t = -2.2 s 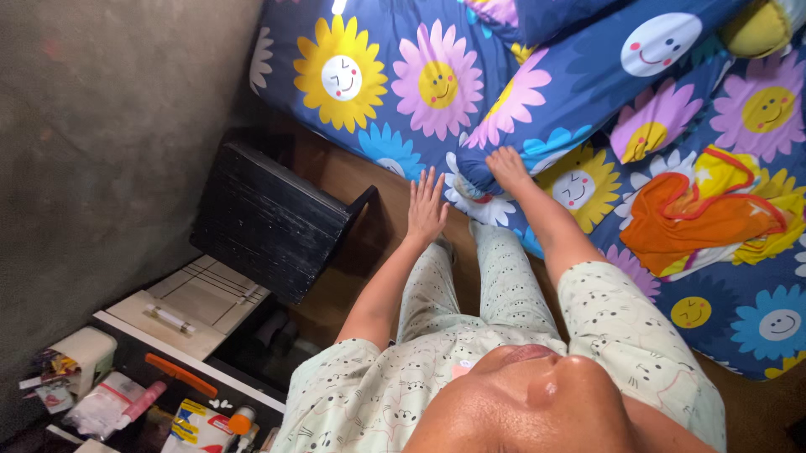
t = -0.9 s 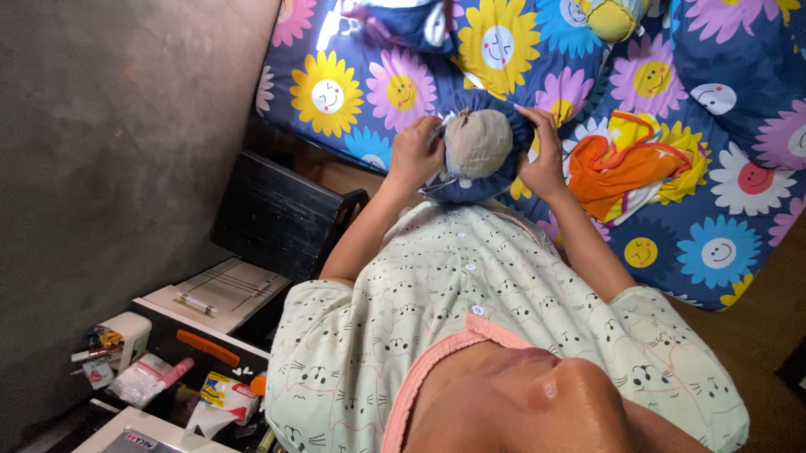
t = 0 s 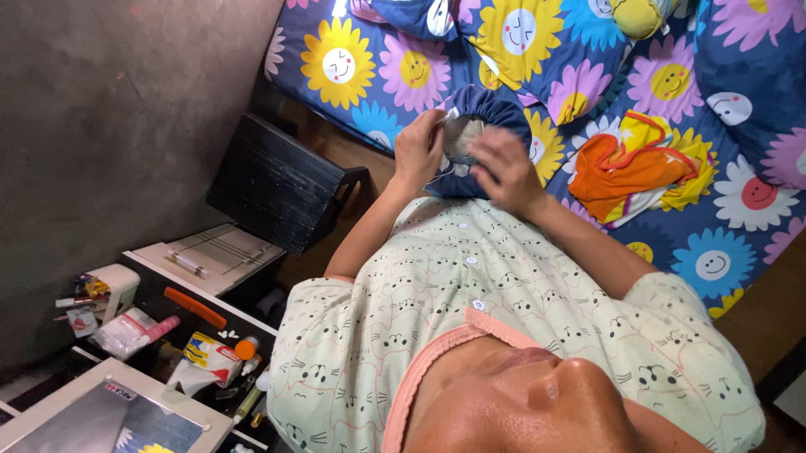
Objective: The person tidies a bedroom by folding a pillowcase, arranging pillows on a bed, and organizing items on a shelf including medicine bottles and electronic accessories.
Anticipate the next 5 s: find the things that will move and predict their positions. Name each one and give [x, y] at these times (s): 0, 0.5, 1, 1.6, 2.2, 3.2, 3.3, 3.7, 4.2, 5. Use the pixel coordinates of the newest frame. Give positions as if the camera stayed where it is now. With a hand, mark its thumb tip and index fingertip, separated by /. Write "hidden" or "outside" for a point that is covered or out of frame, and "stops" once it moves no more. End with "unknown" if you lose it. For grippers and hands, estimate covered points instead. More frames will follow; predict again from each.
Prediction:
blue floral bolster pillow: [476, 136] [466, 129] [446, 107] [379, 127] [253, 197] [233, 216] [231, 215] [244, 178] [253, 176] [250, 168]
left hand: [441, 124]/[443, 114] [440, 119]/[442, 109] [444, 114]/[450, 95] [388, 169]/[377, 149] [250, 230]/[239, 233] [163, 281]/[172, 283] [168, 283]/[174, 286] [243, 216]/[217, 213] [273, 208]/[252, 192] [280, 188]/[254, 173]
right hand: [471, 168]/[470, 142] [455, 161]/[447, 126] [479, 121]/[479, 80] [406, 127]/[398, 95] [289, 124]/[294, 130] [276, 169]/[277, 167] [271, 173]/[274, 172] [266, 179]/[257, 182] [286, 181]/[260, 173] [287, 175]/[263, 159]

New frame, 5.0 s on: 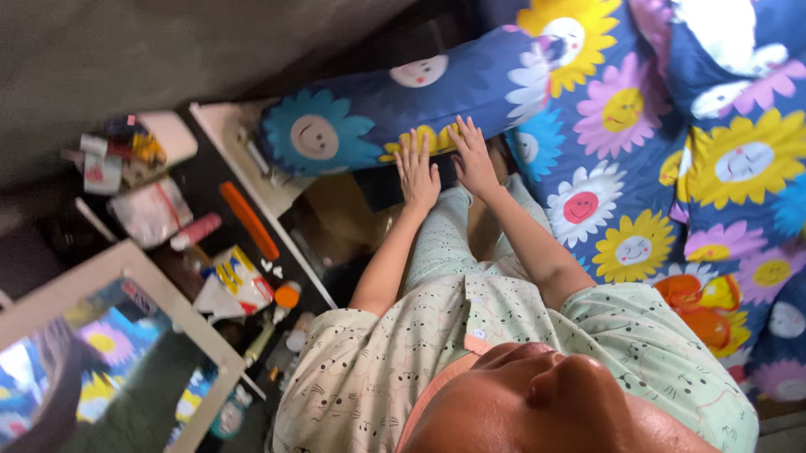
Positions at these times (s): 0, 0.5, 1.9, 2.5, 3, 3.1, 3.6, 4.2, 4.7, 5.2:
blue floral pillow: [733, 57] [733, 57] [758, 24] [653, 137] [496, 229] [472, 221] [399, 144] [394, 126] [404, 160] [412, 132]
left hand: [435, 166]/[423, 133] [589, 145]/[609, 105] [702, 106]/[738, 79] [750, 220]/[758, 188] [366, 287]/[332, 265] [319, 296]/[278, 282] [403, 192]/[361, 165] [392, 184]/[344, 149] [422, 224]/[375, 212] [413, 189]/[394, 152]
right hand: [455, 159]/[449, 128] [624, 153]/[653, 129] [747, 118]/[743, 121] [737, 168]/[757, 148] [547, 244]/[540, 224] [511, 233]/[497, 211] [402, 179]/[403, 140] [437, 122]/[427, 87] [456, 180]/[452, 161] [437, 191]/[442, 160]

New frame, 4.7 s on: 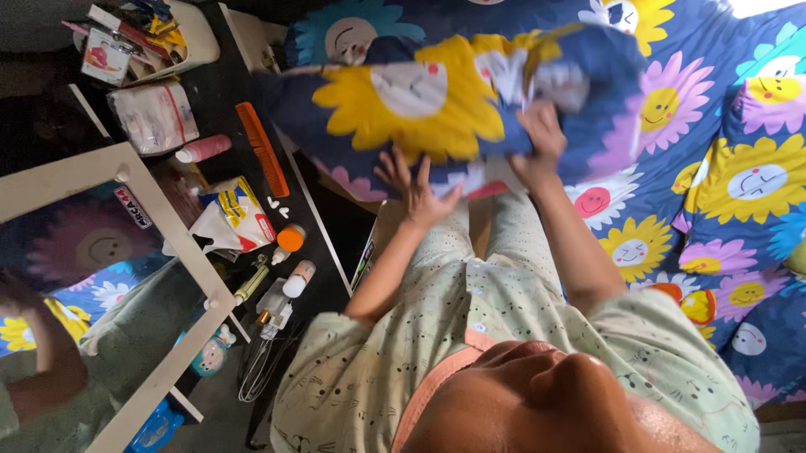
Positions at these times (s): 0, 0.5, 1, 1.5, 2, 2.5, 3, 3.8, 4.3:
blue floral pillow: [453, 111] [454, 90] [461, 73] [455, 85] [455, 71] [480, 82] [485, 88] [449, 76] [449, 76]
left hand: [461, 182]/[424, 156] [444, 150]/[438, 104] [456, 130]/[449, 82] [454, 163]/[443, 122] [456, 130]/[430, 88] [457, 161]/[435, 120] [465, 148]/[447, 105] [608, 221]/[648, 180] [733, 244]/[786, 218]
right hand: [513, 138]/[518, 115] [471, 155]/[488, 120] [486, 129]/[496, 85] [503, 123]/[499, 99] [525, 47]/[535, 32] [504, 124]/[521, 100] [507, 126]/[531, 101] [640, 208]/[686, 198] [729, 256]/[766, 259]

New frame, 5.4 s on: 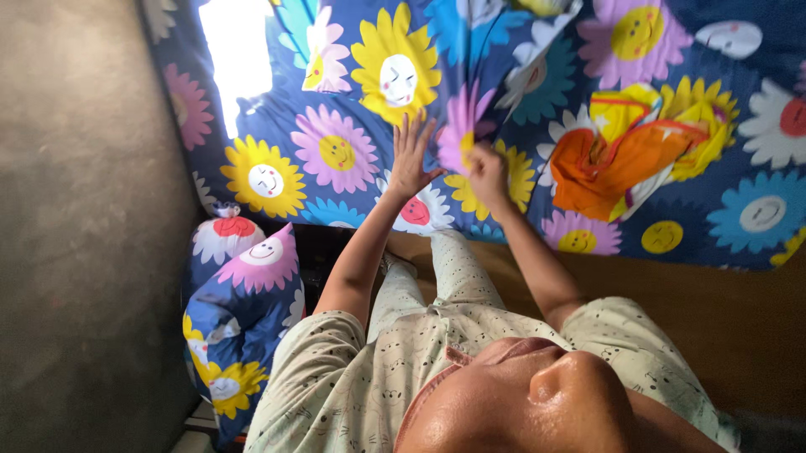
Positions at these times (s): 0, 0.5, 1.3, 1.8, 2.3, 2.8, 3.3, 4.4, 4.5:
blue floral pillow: [435, 69] [363, 186] outside [197, 389] [209, 372] [217, 375] stops
left hand: [443, 173]/[431, 123] [385, 221]/[380, 203] outside [252, 397]/[203, 397] [271, 375]/[224, 382] [254, 388]/[206, 392] [359, 403]/[323, 398] [696, 393]/[725, 366] [717, 376]/[746, 345]
right hand: [477, 161]/[469, 157] [430, 231]/[422, 180] outside [213, 343]/[188, 359] [242, 352]/[208, 344] [243, 374]/[209, 368] [384, 391]/[381, 391] [731, 407]/[791, 408] [747, 383]/[803, 377]

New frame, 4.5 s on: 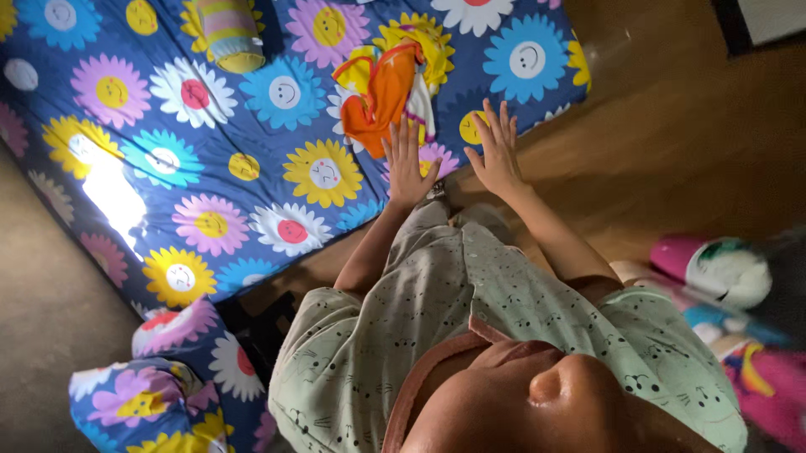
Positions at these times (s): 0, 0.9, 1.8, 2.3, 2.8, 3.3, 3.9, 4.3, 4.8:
orange and yellow cloth: [388, 98] [388, 88] [387, 88] [396, 62] [423, 100] [432, 116] [455, 95] [435, 79] [449, 102]
left hand: [440, 160]/[413, 121] [413, 107]/[382, 88] [420, 104]/[412, 92] [415, 76]/[414, 66] [478, 120]/[465, 123] [399, 133]/[376, 127] [453, 70]/[439, 68] [425, 77]/[424, 76] [382, 124]/[378, 112]
right hand: [466, 150]/[473, 114] [415, 76]/[407, 50] [424, 80]/[419, 79] [446, 67]/[438, 59] [453, 81]/[432, 71] [450, 53]/[443, 53] [483, 33]/[481, 19] outside [496, 47]/[486, 46]

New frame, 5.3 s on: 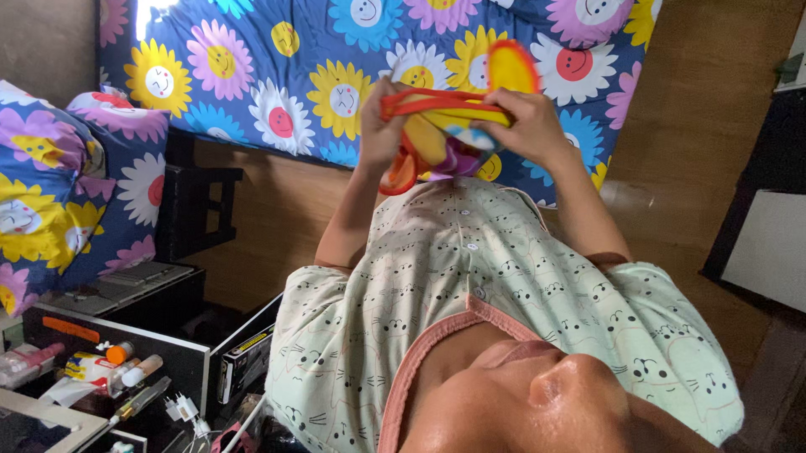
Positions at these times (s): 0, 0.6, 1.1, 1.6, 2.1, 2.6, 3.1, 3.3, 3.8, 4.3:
orange and yellow cloth: [447, 126] [435, 135] [432, 143] [437, 140] [441, 167] [432, 191] [404, 239] [392, 261] [380, 276] [378, 274]
left hand: [414, 103]/[401, 104] [406, 115]/[394, 113] [408, 123]/[408, 101] [417, 144]/[414, 131] [381, 123]/[393, 110] [411, 186]/[418, 173] [378, 287]/[376, 280] [360, 309]/[362, 305] [325, 369]/[320, 368] [353, 331]/[353, 322]
right hand: [475, 125]/[487, 104] [484, 132]/[461, 122] [469, 117]/[460, 111] [489, 112]/[484, 98] [491, 181]/[473, 183] [438, 200]/[438, 194] [387, 289]/[394, 277] [386, 313]/[397, 297] [417, 283]/[407, 280] [387, 313]/[369, 277]

